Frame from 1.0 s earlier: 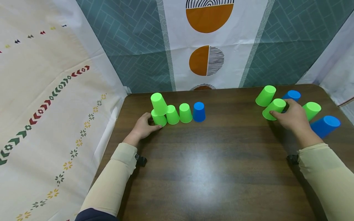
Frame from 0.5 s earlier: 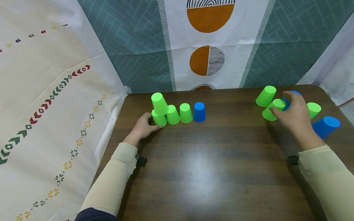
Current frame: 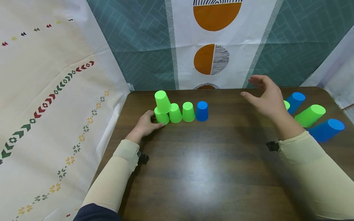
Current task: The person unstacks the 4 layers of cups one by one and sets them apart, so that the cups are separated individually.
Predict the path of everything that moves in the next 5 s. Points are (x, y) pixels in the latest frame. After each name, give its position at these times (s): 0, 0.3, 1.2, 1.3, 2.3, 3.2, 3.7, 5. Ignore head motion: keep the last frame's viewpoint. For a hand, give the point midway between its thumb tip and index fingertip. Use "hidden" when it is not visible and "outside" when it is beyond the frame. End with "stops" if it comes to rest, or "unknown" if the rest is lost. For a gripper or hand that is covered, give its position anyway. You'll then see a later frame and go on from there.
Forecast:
green plastic cup: (163, 102) (163, 102) (162, 100) (162, 101) (171, 96) (210, 90) (238, 95) (298, 118)
right hand: (246, 85) (208, 90) (161, 100) (160, 99) (168, 94) (210, 87) (239, 92) (301, 112)

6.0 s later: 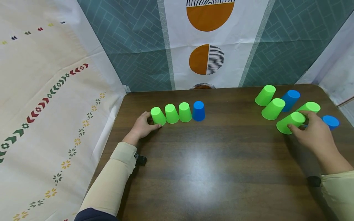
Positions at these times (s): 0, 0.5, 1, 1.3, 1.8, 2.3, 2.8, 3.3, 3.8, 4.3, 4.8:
blue plastic cup: (199, 111) (199, 111) (199, 111) (199, 111) (199, 111) (199, 111) (198, 111) (198, 111) (200, 109) (219, 108) (246, 108)
right hand: (295, 119) (295, 119) (295, 116) (287, 109) (232, 105) (206, 107) (198, 108) (196, 108) (200, 105) (220, 105) (248, 105)

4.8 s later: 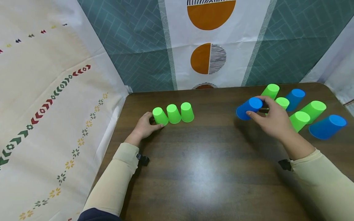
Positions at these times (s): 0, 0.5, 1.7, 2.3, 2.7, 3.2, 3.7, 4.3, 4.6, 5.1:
blue plastic cup: (248, 108) (278, 118) (316, 136) (322, 140) (323, 141) (324, 141) (325, 141) (321, 143) stops
right hand: (251, 105) (283, 115) (323, 133) (329, 136) (329, 136) (329, 137) (331, 137) (338, 118) (297, 111) (238, 111)

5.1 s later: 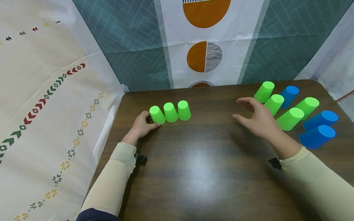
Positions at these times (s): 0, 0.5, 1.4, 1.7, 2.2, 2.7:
green plastic cup: (184, 110) (184, 110) (183, 109) (184, 109) (196, 106) (226, 107)
right hand: (235, 108) (201, 107) (180, 107) (181, 107) (195, 103) (226, 104)

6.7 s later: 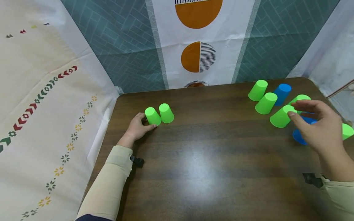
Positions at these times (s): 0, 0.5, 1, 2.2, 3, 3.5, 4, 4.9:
green plastic cup: (166, 113) (166, 113) (166, 113) (165, 112) (188, 110) (216, 110) (247, 114) (264, 124)
right hand: (292, 105) (226, 110) (192, 110) (164, 111) (187, 109) (216, 109) (248, 111) (266, 123)

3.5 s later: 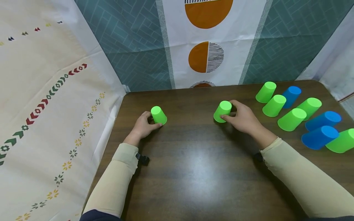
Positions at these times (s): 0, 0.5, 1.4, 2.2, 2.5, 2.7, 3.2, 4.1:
green plastic cup: (222, 111) (254, 116) (272, 127) stops
green plastic cup: (159, 115) (159, 115) (159, 115) (159, 115) (159, 115) (160, 115) (170, 110) (213, 113)
left hand: (157, 120) (157, 120) (157, 121) (157, 121) (157, 121) (158, 121) (168, 116) (210, 118)
right hand: (222, 110) (256, 113) (274, 126) stops

